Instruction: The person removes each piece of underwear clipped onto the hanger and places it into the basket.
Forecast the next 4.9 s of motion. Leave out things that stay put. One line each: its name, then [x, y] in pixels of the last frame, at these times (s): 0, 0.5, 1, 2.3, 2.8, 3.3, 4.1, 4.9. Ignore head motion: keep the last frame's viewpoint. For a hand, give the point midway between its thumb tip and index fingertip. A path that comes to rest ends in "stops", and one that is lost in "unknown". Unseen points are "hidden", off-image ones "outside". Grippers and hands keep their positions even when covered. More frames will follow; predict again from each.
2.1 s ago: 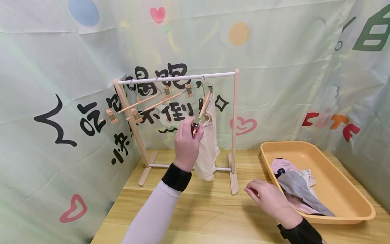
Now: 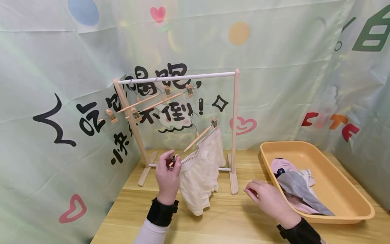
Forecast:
wooden clip hanger: [197, 139] [198, 142] [200, 143] [205, 148] [209, 154] [214, 160] [222, 170] [224, 174]
cream underwear: [200, 173] [200, 174] [199, 176] [198, 183] [200, 187] [202, 192] [206, 196] [208, 198]
left hand: [179, 156] [179, 158] [178, 158] [177, 158] [177, 159] [180, 160] [187, 164] [188, 166]
right hand: [249, 193] [249, 193] [249, 193] [248, 193] [249, 191] [260, 173] [265, 165] [259, 171]

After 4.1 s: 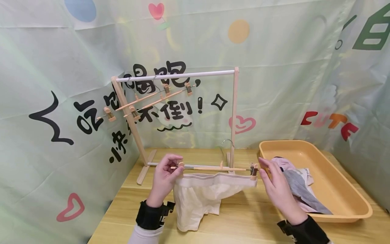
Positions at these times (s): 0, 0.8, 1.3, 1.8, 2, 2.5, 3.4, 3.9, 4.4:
wooden clip hanger: [221, 169] [222, 173] [221, 173] [220, 172] [220, 172] [220, 172] [217, 175] [215, 178] [214, 179]
cream underwear: [204, 195] [206, 197] [205, 197] [206, 196] [207, 195] [209, 195] [213, 199] stops
left hand: [185, 163] [186, 165] [185, 164] [185, 164] [185, 164] [185, 164] [212, 171] [217, 176] [220, 183]
right hand: [263, 165] [258, 170] [257, 173] [258, 173] [259, 172] [260, 171] [258, 174] [255, 177] [253, 179]

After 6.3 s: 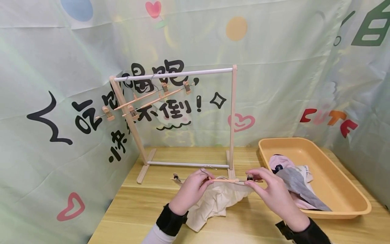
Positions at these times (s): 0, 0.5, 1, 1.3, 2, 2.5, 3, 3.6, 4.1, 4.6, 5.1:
cream underwear: [215, 200] [214, 200] [217, 201] [220, 205] [218, 211] stops
right hand: [251, 180] [251, 182] [252, 183] [252, 184] [251, 182] [249, 178] [249, 175] [241, 179] [227, 183] [218, 186] [218, 187]

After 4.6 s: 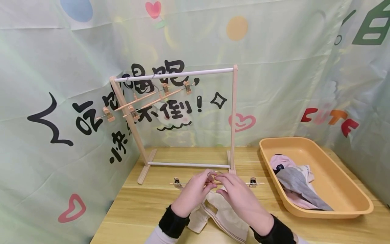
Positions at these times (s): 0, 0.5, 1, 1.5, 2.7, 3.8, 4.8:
wooden clip hanger: [215, 183] [215, 184] [215, 184] [216, 184] [221, 176] [223, 175] [224, 174]
cream underwear: [219, 214] [219, 214] [219, 214] [219, 214] [209, 207] stops
left hand: [220, 182] [221, 181] [221, 182] [214, 179] [188, 164] stops
right hand: [219, 187] [219, 187] [220, 189] [222, 187] [227, 180] [229, 178] [229, 177]

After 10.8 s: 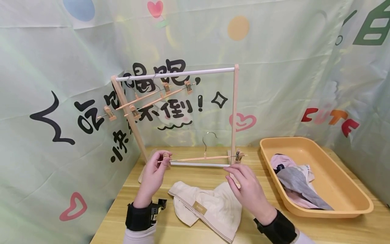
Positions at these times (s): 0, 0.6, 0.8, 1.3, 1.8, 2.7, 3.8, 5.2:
wooden clip hanger: [205, 158] [197, 151] [195, 150] [193, 146] [192, 146] [191, 145] [193, 146] [195, 147]
left hand: [173, 157] [165, 154] [164, 154] [163, 152] [162, 152] [161, 151] [164, 151] [166, 152]
right hand: [229, 174] [221, 184] [221, 185] [220, 186] [216, 191] [210, 208] [204, 212] [209, 206]

